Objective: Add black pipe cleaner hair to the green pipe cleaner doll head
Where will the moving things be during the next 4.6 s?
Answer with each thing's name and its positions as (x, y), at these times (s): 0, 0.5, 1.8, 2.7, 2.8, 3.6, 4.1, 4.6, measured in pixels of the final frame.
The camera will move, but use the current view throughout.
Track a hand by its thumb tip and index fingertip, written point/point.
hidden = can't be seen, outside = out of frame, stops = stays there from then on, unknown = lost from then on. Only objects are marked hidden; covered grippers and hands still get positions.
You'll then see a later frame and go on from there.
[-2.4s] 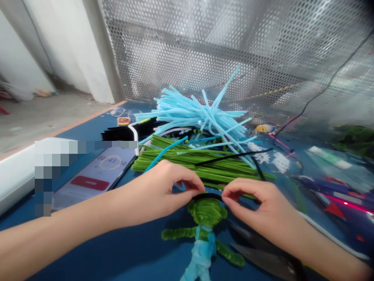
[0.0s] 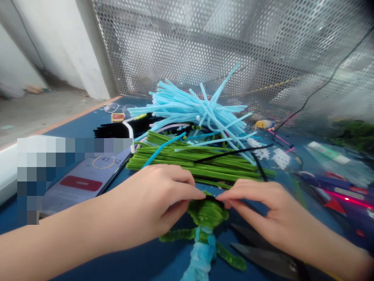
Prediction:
left hand: (186, 196)/(208, 201) (191, 213)/(206, 205) (185, 211)/(205, 203) (178, 207)/(203, 201) (178, 203)/(201, 200) (186, 210)/(194, 207) (185, 213)/(202, 204) (192, 222)/(203, 208)
right hand: (231, 200)/(217, 204) (230, 218)/(216, 199) (228, 215)/(213, 207) (236, 214)/(217, 209) (233, 220)/(214, 209) (227, 218)/(211, 209) (226, 221)/(212, 209) (224, 222)/(211, 207)

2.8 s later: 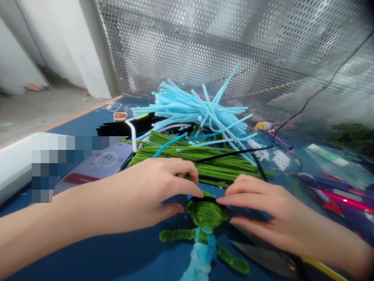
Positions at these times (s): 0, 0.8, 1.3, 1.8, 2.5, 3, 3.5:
left hand: (180, 201)/(203, 199) (188, 208)/(196, 205) (187, 210)/(203, 202) (193, 220)/(205, 206) (213, 208)/(221, 209) (206, 195)/(211, 210) (189, 139)/(175, 166)
right hand: (234, 219)/(215, 208) (227, 217)/(212, 207) (227, 219)/(214, 207) (225, 221)/(213, 206) (237, 204)/(212, 205) (236, 204)/(213, 202) (270, 162)/(251, 146)

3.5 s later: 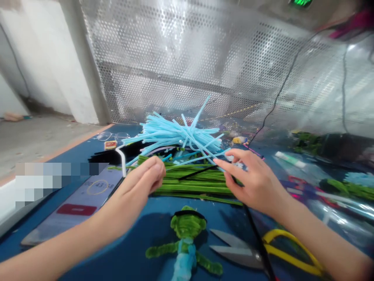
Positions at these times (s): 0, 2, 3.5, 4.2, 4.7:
green and blue pipe cleaner doll: (186, 245) (186, 245) (190, 232) (201, 196) (207, 205)
short black pipe cleaner piece: (190, 212) (190, 212) (194, 214) (199, 199) (207, 213)
long black pipe cleaner: (252, 223) (222, 172) (229, 180) (266, 155) (240, 185)
left hand: (166, 165)/(156, 185) (189, 186)/(189, 181) (189, 248)/(184, 216) (203, 205)/(204, 184) (200, 212)/(209, 190)
right hand: (227, 174)/(213, 163) (231, 172)/(218, 163) (227, 181)/(226, 198) (243, 162)/(229, 156) (218, 213)/(207, 182)

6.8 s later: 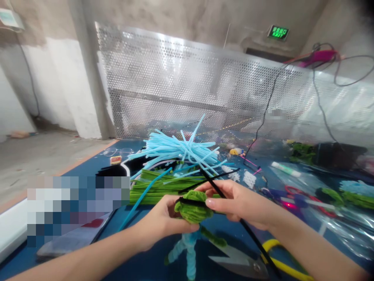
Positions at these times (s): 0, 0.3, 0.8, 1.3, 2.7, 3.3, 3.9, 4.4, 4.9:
green and blue pipe cleaner doll: (193, 223) (193, 218) (195, 216) (198, 220) (200, 243) (201, 246) (201, 248) (200, 248) (199, 251)
short black pipe cleaner piece: (192, 202) (192, 206) (202, 201) (204, 218) (198, 242) (201, 245) (202, 248) (201, 248) (200, 251)
long black pipe cleaner: (244, 223) (239, 221) (229, 160) (259, 206) (248, 235) (251, 236) (259, 235) (253, 228) (252, 227)
left hand: (200, 230)/(200, 215) (201, 225)/(201, 208) (204, 225)/(204, 208) (197, 231)/(203, 225) (180, 234)/(201, 230) (185, 235)/(203, 233) (191, 240)/(205, 241) (186, 243)/(206, 241) (192, 267)/(204, 245)
right hand: (202, 201)/(194, 196) (201, 205)/(191, 196) (228, 162)/(217, 164) (247, 193)/(233, 182) (247, 247)/(234, 245) (235, 261)/(220, 255) (227, 266)/(216, 269) (223, 259)/(212, 261) (218, 262)/(210, 263)

